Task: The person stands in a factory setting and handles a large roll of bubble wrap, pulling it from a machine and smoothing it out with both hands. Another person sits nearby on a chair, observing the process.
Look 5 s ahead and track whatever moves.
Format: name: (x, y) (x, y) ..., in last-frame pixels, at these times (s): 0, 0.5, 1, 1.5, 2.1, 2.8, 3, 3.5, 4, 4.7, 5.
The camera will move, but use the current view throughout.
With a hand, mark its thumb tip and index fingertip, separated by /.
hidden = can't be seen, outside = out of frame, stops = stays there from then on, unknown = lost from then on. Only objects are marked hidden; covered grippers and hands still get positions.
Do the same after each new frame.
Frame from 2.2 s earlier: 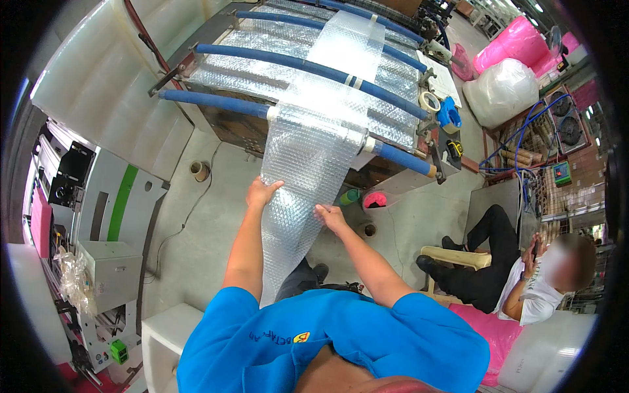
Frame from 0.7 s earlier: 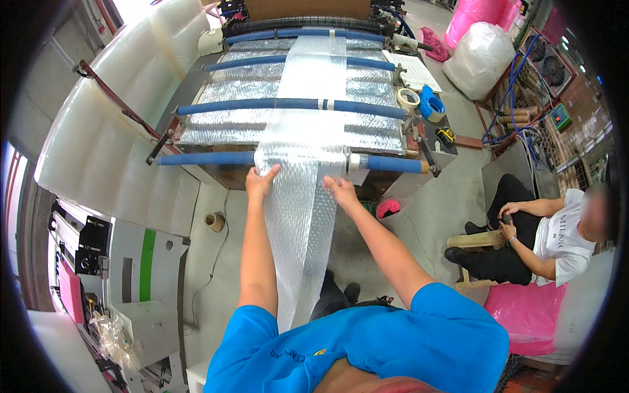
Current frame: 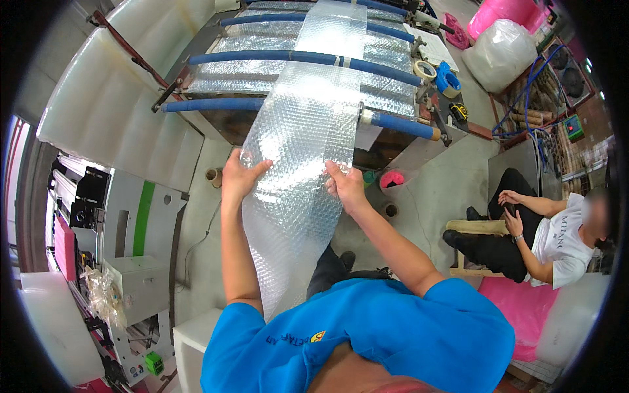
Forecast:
long clear bubble wrap strip: (303, 152) (312, 152) (311, 144) (310, 143) (304, 133) (306, 156) (307, 155) (312, 160) (309, 154) (308, 147) (309, 138)
left hand: (270, 169)/(250, 159) (286, 173)/(276, 175) (288, 171)/(276, 172) (289, 170)/(276, 171) (282, 137)/(270, 136) (284, 144)/(272, 145) (284, 145)/(272, 146) (285, 186)/(272, 183) (283, 190)/(268, 187) (289, 189)/(265, 185) (290, 153)/(270, 149)
right hand: (329, 167)/(326, 176) (330, 174)/(330, 180) (330, 172)/(329, 176) (330, 173)/(330, 179) (327, 143)/(332, 154) (359, 33)/(355, 41) (350, 36)/(349, 41) (332, 206)/(340, 213) (332, 192)/(329, 199) (331, 191)/(327, 196) (337, 152)/(332, 159)

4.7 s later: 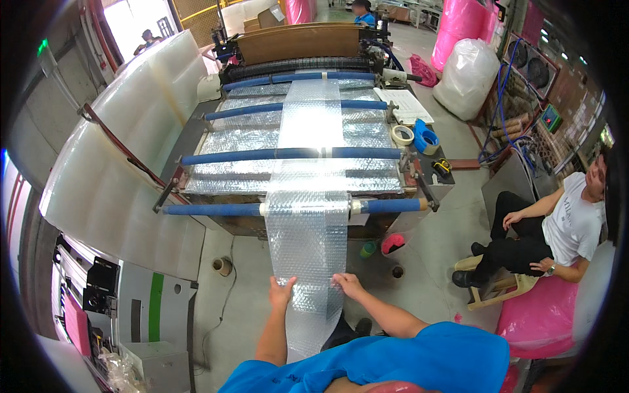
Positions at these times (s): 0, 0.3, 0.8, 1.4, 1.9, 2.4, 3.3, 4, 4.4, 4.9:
long clear bubble wrap strip: (308, 236) (307, 230) (303, 235) (304, 253) (304, 255) (307, 249) (310, 233) (304, 259) (306, 253) (305, 237)
left hand: (296, 278)/(273, 275) (292, 246)/(273, 244) (288, 260)/(273, 256) (278, 281)/(274, 280) (281, 281)/(278, 280) (282, 281)/(279, 280) (288, 241)/(276, 242) (267, 281)/(260, 284) (274, 284)/(266, 284) (285, 275)/(278, 275)
right hand: (336, 273)/(332, 278) (335, 239)/(332, 245) (331, 250)/(328, 254) (332, 261)/(336, 254) (325, 267)/(329, 257) (331, 296)/(330, 295) (333, 260)/(335, 261) (335, 299)/(332, 303) (334, 301)/(333, 305) (332, 278)/(329, 279)

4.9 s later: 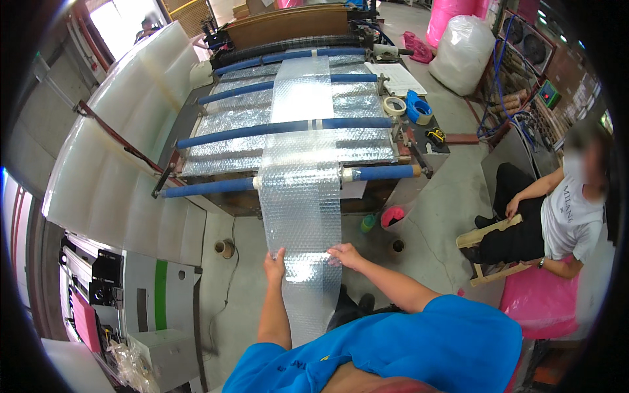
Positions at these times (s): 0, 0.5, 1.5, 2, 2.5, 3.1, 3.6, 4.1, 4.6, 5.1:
long clear bubble wrap strip: (301, 211) (301, 212) (301, 197) (300, 223) (299, 228) (304, 219) (307, 215) (308, 212) (305, 205) (297, 234)
left hand: (283, 250)/(277, 251) (285, 249)/(279, 248) (277, 202)/(268, 204) (278, 255)/(267, 256) (263, 256)/(254, 256) (288, 256)/(278, 255) (291, 250)/(279, 250) (291, 245)/(279, 244) (283, 202)/(270, 204) (270, 260)/(258, 261)
right hand: (330, 252)/(328, 253) (330, 252)/(327, 254) (328, 204)/(326, 207) (325, 261)/(325, 265) (330, 262)/(330, 271) (331, 256)/(331, 260) (333, 252)/(334, 254) (333, 247)/(335, 250) (330, 203)/(329, 207) (324, 273)/(327, 282)

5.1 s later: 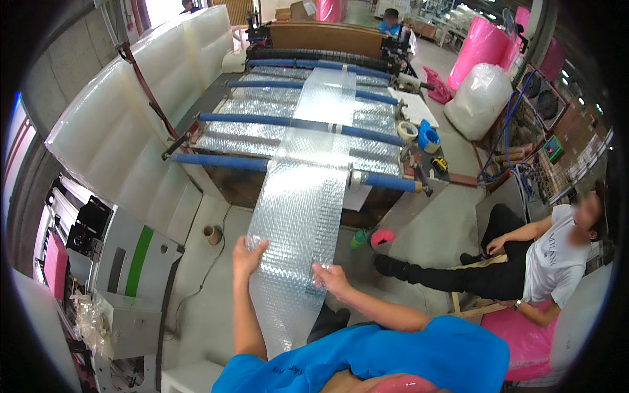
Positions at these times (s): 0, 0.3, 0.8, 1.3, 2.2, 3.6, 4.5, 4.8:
long clear bubble wrap strip: (300, 221) (303, 220) (310, 216) (302, 207) (309, 203) (306, 222) (306, 209) (306, 212)
left hand: (267, 240)/(254, 239) (259, 236)/(252, 236) (277, 246)/(270, 246) (275, 243)/(268, 245) (286, 217)/(280, 217) (270, 251)/(262, 253) (285, 251)/(273, 251) (285, 254)/(271, 258)
right hand: (317, 265)/(317, 275) (322, 263)/(321, 275) (321, 266)/(321, 269) (316, 263)/(318, 266) (330, 234)/(331, 239) (324, 271)/(322, 278) (320, 267)/(324, 268) (321, 271)/(324, 271)

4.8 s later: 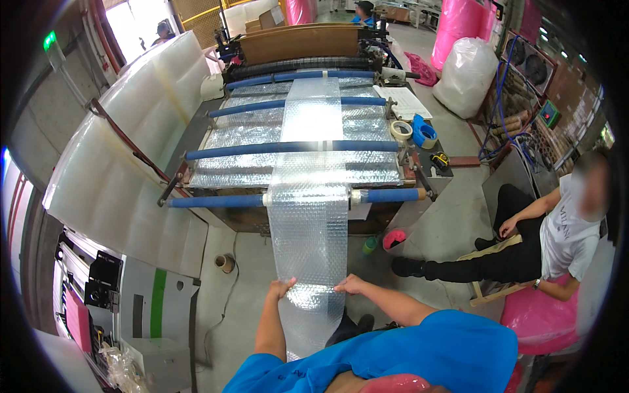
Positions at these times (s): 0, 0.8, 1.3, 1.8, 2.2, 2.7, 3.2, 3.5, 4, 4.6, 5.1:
long clear bubble wrap strip: (310, 234) (308, 231) (305, 247) (307, 233) (309, 232) (310, 233) (307, 227) (308, 220) (308, 233) (309, 249) (303, 222)
left hand: (296, 280)/(284, 285) (286, 234)/(273, 238) (275, 272)/(262, 270) (289, 275)/(278, 276) (289, 275)/(282, 273) (291, 273)/(285, 271) (290, 255)/(281, 252) (286, 223)/(274, 222) (289, 278)/(276, 277) (282, 285)/(274, 285) (280, 274)/(276, 278)
right hand: (334, 290)/(339, 289) (333, 237)/(332, 239) (334, 274)/(334, 283) (335, 278)/(334, 278) (336, 281)/(334, 283) (336, 280)/(336, 282) (337, 263)/(337, 267) (335, 228)/(333, 233) (331, 277)/(330, 283) (332, 284)/(333, 291) (326, 278)/(327, 281)

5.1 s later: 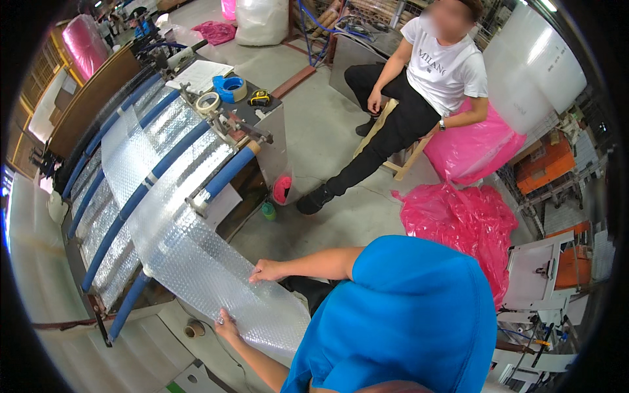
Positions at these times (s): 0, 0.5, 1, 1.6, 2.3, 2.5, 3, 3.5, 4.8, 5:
long clear bubble wrap strip: (192, 257) (201, 259) (187, 262) (186, 258) (207, 281) (210, 270) (212, 262) (212, 259) (206, 272) (207, 286)
left hand: (221, 310)/(223, 315) (226, 306)/(225, 309) (212, 301)/(210, 304) (190, 289)/(187, 300) (207, 318)/(208, 321) (213, 307)/(215, 311) (215, 298)/(217, 306) (216, 294)/(217, 303) (225, 308)/(218, 316) (218, 327)/(214, 333)
right hand: (250, 282)/(254, 282) (252, 277)/(254, 278) (238, 269)/(242, 274) (215, 258)/(217, 262) (252, 282)/(258, 287) (255, 274)/(260, 277) (251, 265)/(257, 269) (253, 263)/(256, 265) (258, 288)/(260, 287) (265, 298)/(270, 300)

